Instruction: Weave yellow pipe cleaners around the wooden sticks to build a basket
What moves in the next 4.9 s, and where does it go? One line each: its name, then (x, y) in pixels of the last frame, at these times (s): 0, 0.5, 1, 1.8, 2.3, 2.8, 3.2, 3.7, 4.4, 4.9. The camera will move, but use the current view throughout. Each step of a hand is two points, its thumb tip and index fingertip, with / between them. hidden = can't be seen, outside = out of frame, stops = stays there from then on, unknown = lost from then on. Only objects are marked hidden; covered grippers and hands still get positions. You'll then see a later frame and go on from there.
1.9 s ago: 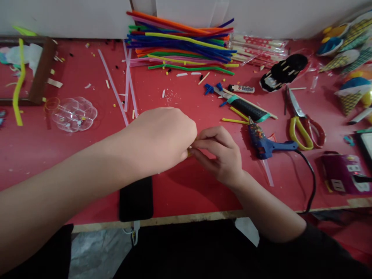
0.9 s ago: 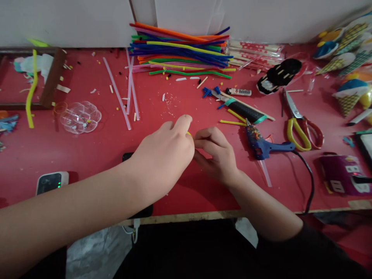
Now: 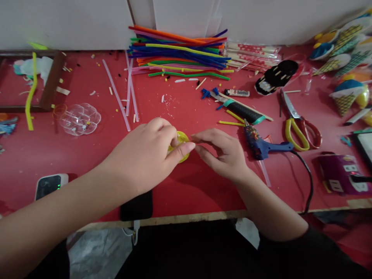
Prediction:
yellow pipe-cleaner basket with wooden sticks: (178, 147) (174, 150) (175, 166) (189, 44) outside hidden hidden hidden hidden hidden
left hand: (188, 144)/(175, 148) (177, 138)/(182, 140) (177, 146)/(180, 148) (160, 59)/(162, 40) (169, 42)/outside unknown
right hand: (197, 147)/(189, 143) (189, 145)/(185, 144) (186, 155)/(183, 156) (219, 11)/outside unknown

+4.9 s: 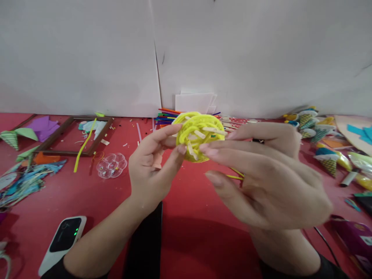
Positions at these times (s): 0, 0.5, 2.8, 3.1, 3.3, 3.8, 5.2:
yellow pipe-cleaner basket with wooden sticks: (199, 136) (211, 154) (219, 217) (221, 225) (222, 215) (202, 158) (215, 166)
left hand: (188, 146)/(183, 129) (204, 161)/(208, 148) (212, 207)/(204, 181) (214, 211)/(206, 186) (213, 199)/(204, 180) (204, 163)/(192, 157) (217, 166)/(202, 151)
right hand: (206, 167)/(206, 164) (222, 151)/(213, 150) unknown

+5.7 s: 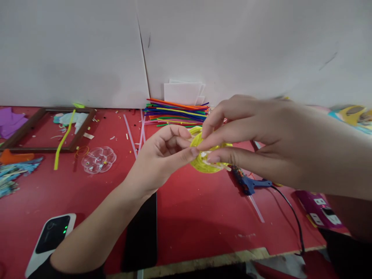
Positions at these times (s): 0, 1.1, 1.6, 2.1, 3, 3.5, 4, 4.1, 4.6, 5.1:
yellow pipe-cleaner basket with wooden sticks: (208, 151) (213, 169) (214, 182) (214, 183) (202, 159) (192, 167) (191, 173) (190, 173) (197, 178) (188, 177)
left hand: (207, 151)/(192, 142) (218, 168)/(199, 155) (215, 171)/(202, 163) (213, 179)/(201, 162) (200, 155)/(184, 149) (188, 171)/(172, 164) (187, 177)/(173, 172) (186, 177)/(173, 172) (186, 185)/(181, 180) (190, 192)/(184, 164)
right hand: (207, 153)/(208, 167) (211, 160)/(208, 167) (217, 166)/(222, 179) (215, 165)/(215, 176) (260, 118)/(253, 132) (218, 161)/(214, 155) (194, 188)/(201, 164) (193, 188)/(200, 164) (206, 175)/(202, 166) (205, 171)/(205, 165)

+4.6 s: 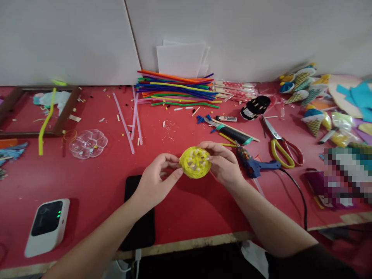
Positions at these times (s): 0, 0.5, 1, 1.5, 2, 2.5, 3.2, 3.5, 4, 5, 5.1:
yellow pipe-cleaner basket with wooden sticks: (195, 162) (185, 161) (179, 160) (178, 158) (180, 158) (186, 165) (187, 166) (187, 165) stops
blue hot glue gun: (252, 164) (252, 164) (252, 164) (252, 164) (265, 169) (243, 189) (244, 189) (243, 190) (240, 181) (234, 162) (234, 162)
left hand: (182, 170)/(177, 165) (187, 177)/(181, 147) (186, 175)/(172, 148) (188, 173)/(172, 147) (184, 172)/(172, 146) (191, 180)/(186, 151) (188, 180)/(185, 152) (189, 181)/(183, 151) (190, 180)/(181, 149) (192, 183)/(194, 173) (192, 184)/(194, 172)
right hand: (205, 159)/(200, 149) (204, 154)/(205, 148) (194, 173)/(190, 170) (236, 160)/(229, 152) (256, 175)/(250, 165) (237, 194)/(228, 188) (239, 194)/(232, 188) (237, 194)/(231, 187) unknown

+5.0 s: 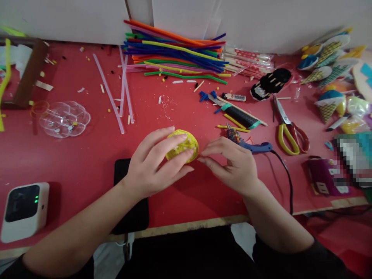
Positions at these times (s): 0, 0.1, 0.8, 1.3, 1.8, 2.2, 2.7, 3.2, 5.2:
yellow pipe-cleaner basket with wooden sticks: (182, 146) (182, 146) (179, 145) (180, 145) (181, 145) (182, 145) (182, 145) (182, 145) (173, 154)
left hand: (189, 169)/(193, 158) (189, 169)/(192, 157) (183, 160)/(193, 153) (182, 161)/(195, 155) (182, 160)/(192, 153) (182, 160)/(192, 152) (184, 160)/(192, 151) (181, 160)/(193, 153) (176, 151)/(180, 136)
right hand: (199, 157)/(198, 157) (199, 155)/(199, 154) (192, 149)/(191, 148) (191, 150)/(191, 148) (189, 154)/(190, 137) (185, 155)/(190, 136) (192, 158)/(197, 134) (188, 154)/(197, 135) (184, 159)/(189, 137)

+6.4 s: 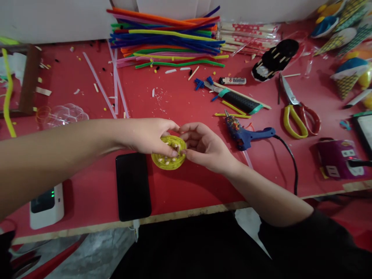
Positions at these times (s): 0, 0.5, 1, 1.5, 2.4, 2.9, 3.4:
left hand: (182, 159)/(180, 136) (181, 155)/(182, 137) (182, 153)/(185, 141) (182, 154)/(186, 136) (189, 150)/(185, 139) (187, 149)/(183, 137) (184, 148)/(182, 138)
right hand: (181, 156)/(182, 134) (187, 149)/(178, 150) (182, 155)/(177, 157) (183, 153)/(178, 155) (188, 153)/(181, 141) (197, 142)/(196, 144) (253, 139)/(244, 125)

